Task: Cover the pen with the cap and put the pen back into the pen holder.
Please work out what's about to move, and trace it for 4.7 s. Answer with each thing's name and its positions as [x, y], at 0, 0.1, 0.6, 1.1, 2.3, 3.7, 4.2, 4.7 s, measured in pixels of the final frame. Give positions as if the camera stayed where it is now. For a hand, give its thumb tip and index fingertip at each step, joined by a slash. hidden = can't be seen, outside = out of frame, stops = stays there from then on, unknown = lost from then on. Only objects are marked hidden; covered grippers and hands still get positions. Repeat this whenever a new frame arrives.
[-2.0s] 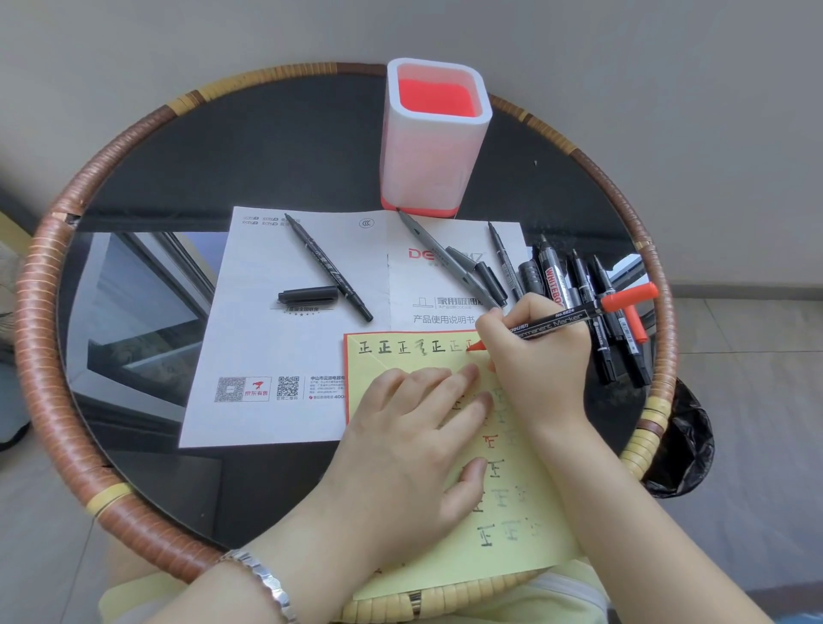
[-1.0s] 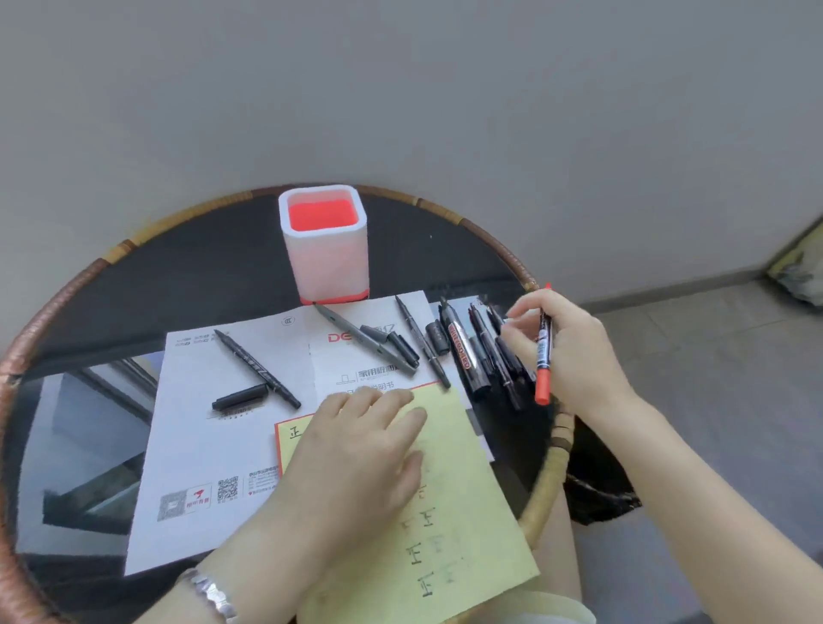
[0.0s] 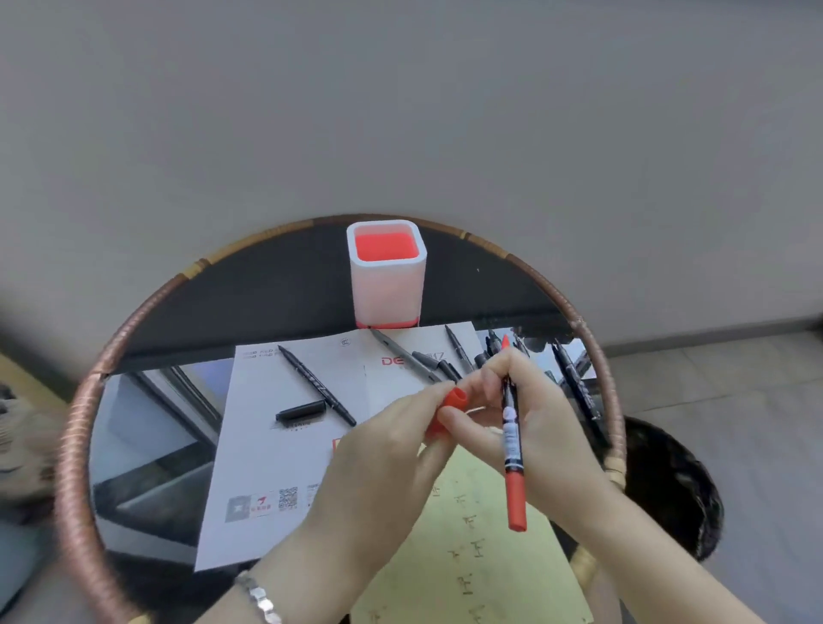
red marker pen: [512, 435] [511, 440] [529, 419] [513, 424] [426, 313] [397, 244] stops
red pen cap: [449, 410] [410, 411] [379, 453] [406, 473] [388, 323] hidden hidden hidden
slim black marker pen: [579, 392] [579, 392] [579, 392] [579, 392] [579, 392] [606, 375] [626, 382] [527, 363]
black pen cap: [554, 394] [554, 394] [554, 394] [554, 394] hidden hidden [548, 351] [428, 348]
left hand: [476, 429]/[483, 387] [442, 421]/[436, 397] [412, 455]/[421, 439] [437, 492]/[441, 444] [424, 326]/[423, 312] [587, 403]/[553, 366] [555, 365]/[575, 331] [436, 349]/[439, 345]
right hand: [442, 412]/[488, 409] [434, 400]/[449, 400] [499, 379]/[477, 423] [470, 402]/[450, 451] [496, 351]/[480, 380] [622, 388]/[606, 388] [634, 393]/[618, 367] [517, 370]/[506, 341]

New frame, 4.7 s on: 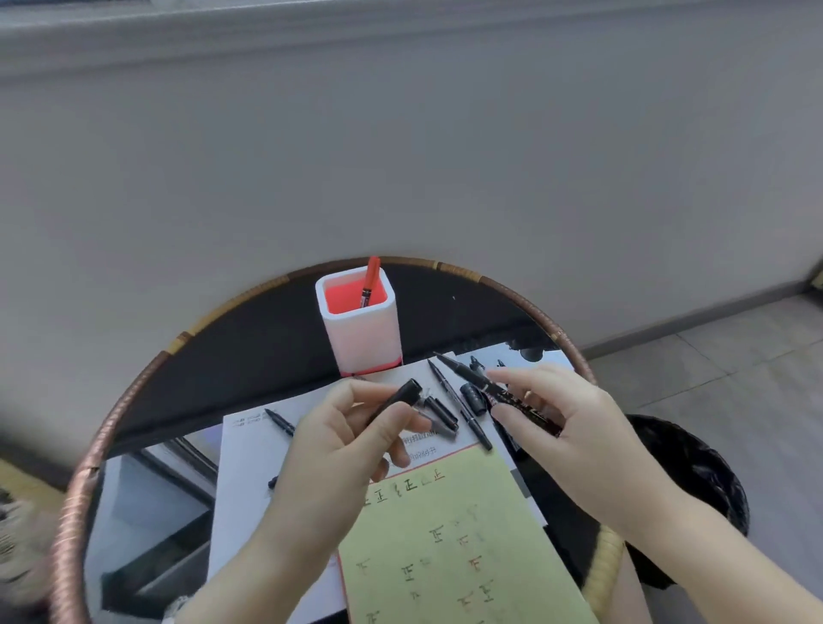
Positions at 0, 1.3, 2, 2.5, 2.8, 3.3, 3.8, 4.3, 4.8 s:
slim black marker pen: [502, 392] [496, 459] [463, 441] [375, 245] [369, 282] stops
black pen cap: [396, 400] [426, 463] [422, 435] [398, 205] [373, 262] stops
slim black marker pen: [491, 402] [491, 402] [491, 402] [491, 402] [491, 402] [491, 402] [569, 387] [601, 384] [567, 386]
black pen cap: hidden hidden hidden hidden hidden hidden [518, 416] [525, 408] [444, 394]
left hand: [405, 399]/[408, 394] [434, 465]/[449, 465] [438, 441]/[437, 410] [350, 432]/[361, 422] [360, 439]/[372, 432] [417, 431]/[428, 426] [526, 409]/[507, 373] [534, 412]/[538, 383] [465, 393]/[473, 386]
right hand: [490, 404]/[472, 378] [463, 468]/[453, 456] [436, 440]/[409, 431] [366, 229]/[370, 218] [366, 277]/[359, 233] [520, 369]/[514, 346] [557, 410]/[552, 385] [583, 403]/[575, 388] [557, 395]/[531, 377]

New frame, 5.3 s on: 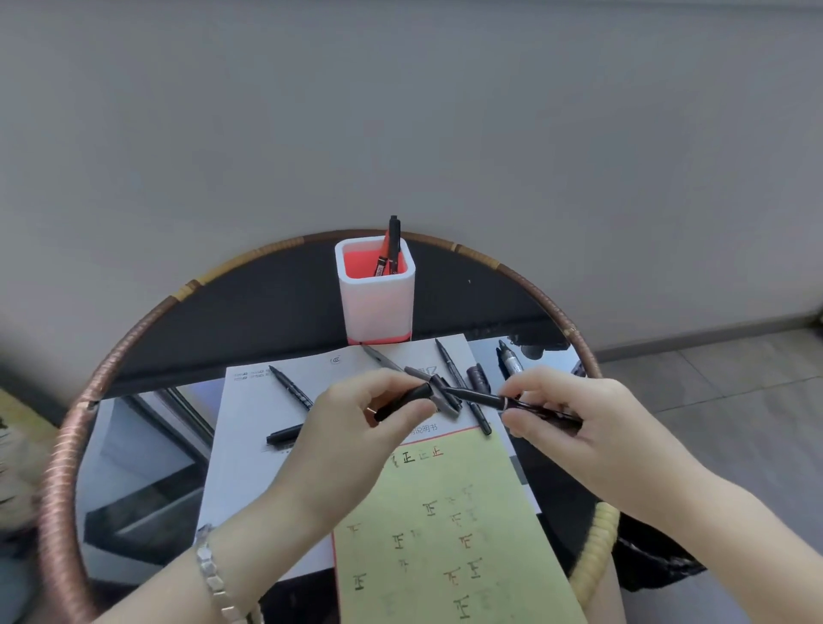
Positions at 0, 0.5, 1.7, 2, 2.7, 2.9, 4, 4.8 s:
slim black marker pen: [511, 405] [499, 427] [417, 211] [386, 262] [402, 266] stops
black pen cap: [404, 400] [440, 425] [445, 177] [391, 249] [407, 260] stops
thick black marker with white label: [511, 363] [511, 363] [511, 363] [511, 363] [573, 358] [581, 354] [491, 419] [497, 429]
wide black marker cap: [478, 381] [478, 381] [478, 381] [478, 381] [480, 380] [490, 376] [420, 411] [439, 413]
left hand: [437, 400]/[443, 399] [461, 426]/[467, 427] [369, 394]/[380, 393] [365, 400]/[377, 400] [502, 383]/[487, 345] [511, 372]/[503, 341] [421, 395]/[426, 402] [461, 412]/[456, 422]
right hand: [501, 421]/[497, 417] [477, 436]/[462, 414] [423, 202]/[444, 150] [391, 254]/[381, 218] [566, 368]/[567, 345] [574, 369]/[568, 346] [480, 440]/[467, 418] [453, 442]/[455, 428]

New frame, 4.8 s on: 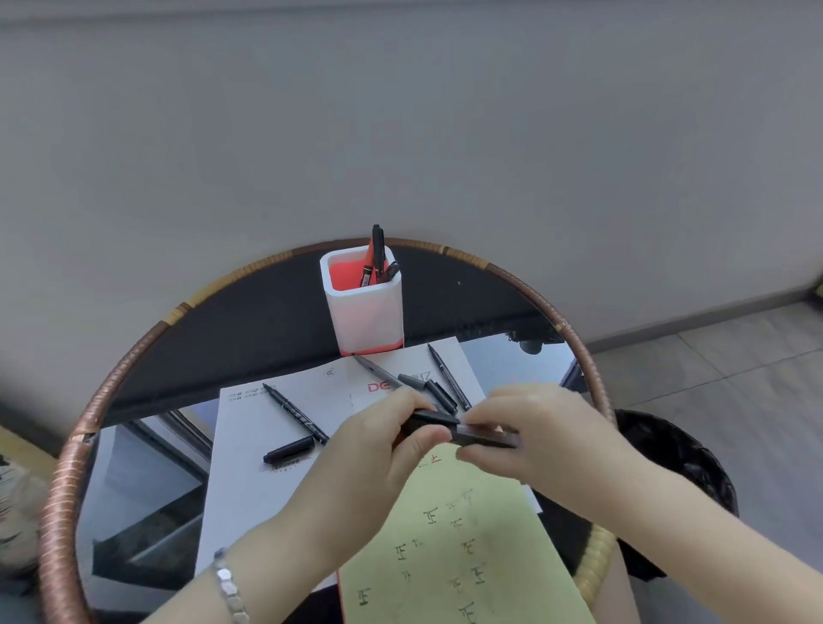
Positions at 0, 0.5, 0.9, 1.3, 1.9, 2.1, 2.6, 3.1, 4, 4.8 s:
thick black marker with white label: [486, 436] [718, 367] hidden hidden hidden hidden hidden hidden hidden hidden
wide black marker cap: [431, 422] [743, 367] hidden hidden hidden hidden hidden hidden hidden hidden
slim black marker pen: hidden hidden hidden hidden [455, 377] [487, 366] [529, 371] [512, 376] [469, 419] [443, 401]
black pen cap: [442, 394] [442, 394] [442, 394] [442, 394] [442, 394] [442, 394] [457, 377] [390, 390] [396, 420] [415, 399]
left hand: [452, 421]/[449, 430] [604, 370]/[610, 358] [578, 401]/[593, 392] [459, 391]/[478, 391] [379, 392]/[390, 385] [438, 380]/[430, 358] [462, 378]/[463, 342] [404, 391]/[411, 380] [417, 425]/[432, 416] [417, 394]/[412, 391]
right hand: [448, 449]/[450, 435] [694, 372]/[702, 363] [706, 421]/[717, 416] [626, 379]/[622, 374] [463, 398]/[466, 376] [502, 395]/[525, 398] [547, 396]/[546, 406] [509, 384]/[490, 363] [453, 427]/[439, 414] [428, 398]/[430, 411]

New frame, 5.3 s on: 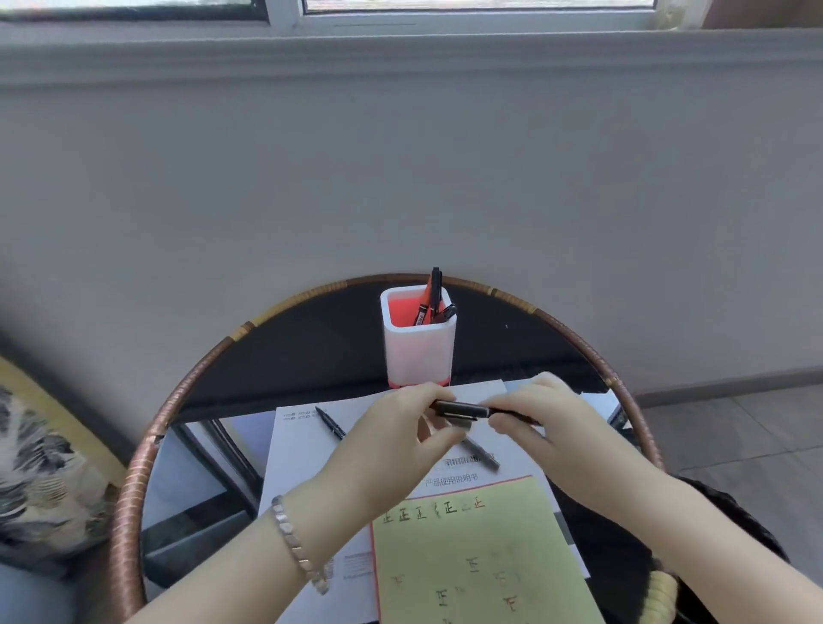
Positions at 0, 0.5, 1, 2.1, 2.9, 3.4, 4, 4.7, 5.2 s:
slim black marker pen: [495, 413] [435, 291] [440, 314] stops
black pen cap: [459, 409] [456, 264] [447, 308] stops
gray pen: [471, 448] [471, 448] [471, 448] [460, 435] [438, 446] [450, 445] [463, 442] [473, 272] [402, 319]
gray pen cap: [459, 420] [459, 420] [459, 420] [531, 427] [544, 389] [531, 401] [505, 423] [428, 292] hidden
left hand: [468, 417]/[469, 402] [390, 419]/[404, 411] [405, 417]/[421, 412] [440, 410]/[434, 436] [450, 457]/[465, 421] [457, 464]/[491, 444] [453, 458]/[462, 404] [333, 420]/[342, 395] [351, 468]/[351, 457]
right hand: [490, 412]/[472, 414] [437, 261]/[437, 283] [469, 334]/[463, 320] [529, 427]/[509, 390] [536, 386]/[541, 363] [536, 409]/[536, 381] [502, 424]/[494, 411] [483, 275]/[507, 232] [414, 386]/[401, 372]

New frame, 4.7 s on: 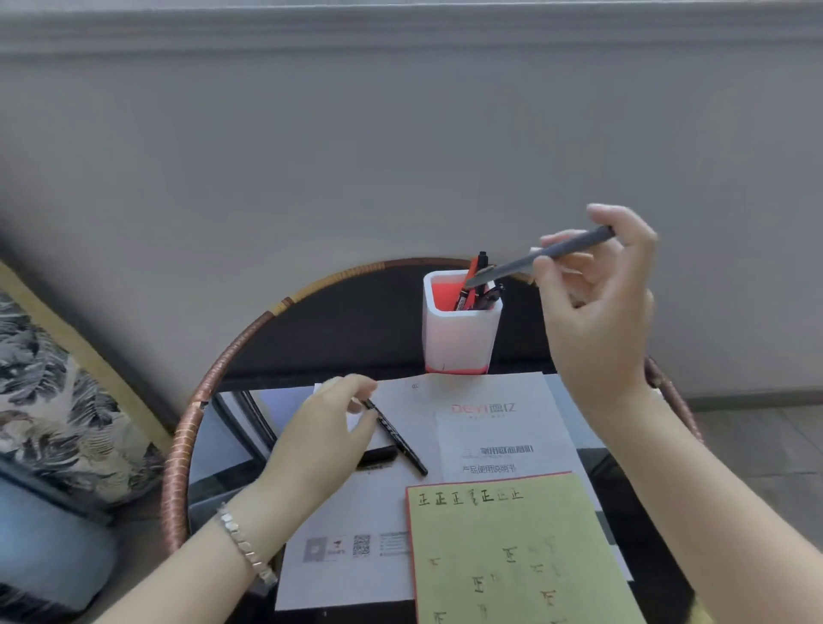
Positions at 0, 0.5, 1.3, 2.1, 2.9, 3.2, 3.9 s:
gray pen: [540, 256] [450, 303] stops
slim black marker pen: [395, 436] [395, 436] [483, 428] [511, 454] [525, 449] [522, 387] hidden
black pen cap: [375, 457] [371, 457] [371, 428] [421, 449] [479, 436] [491, 381] hidden
left hand: [374, 400]/[383, 376] [389, 448]/[388, 438] [392, 427]/[396, 413] [438, 452]/[454, 439] [481, 437]/[491, 419] [460, 391]/[466, 372] [408, 395]/[418, 391]
right hand: [545, 261]/[581, 215] [458, 372]/[445, 357] [481, 433]/[474, 433] [508, 465]/[499, 461] [496, 443]/[474, 445] [507, 391]/[488, 371] [485, 311]/[479, 280]

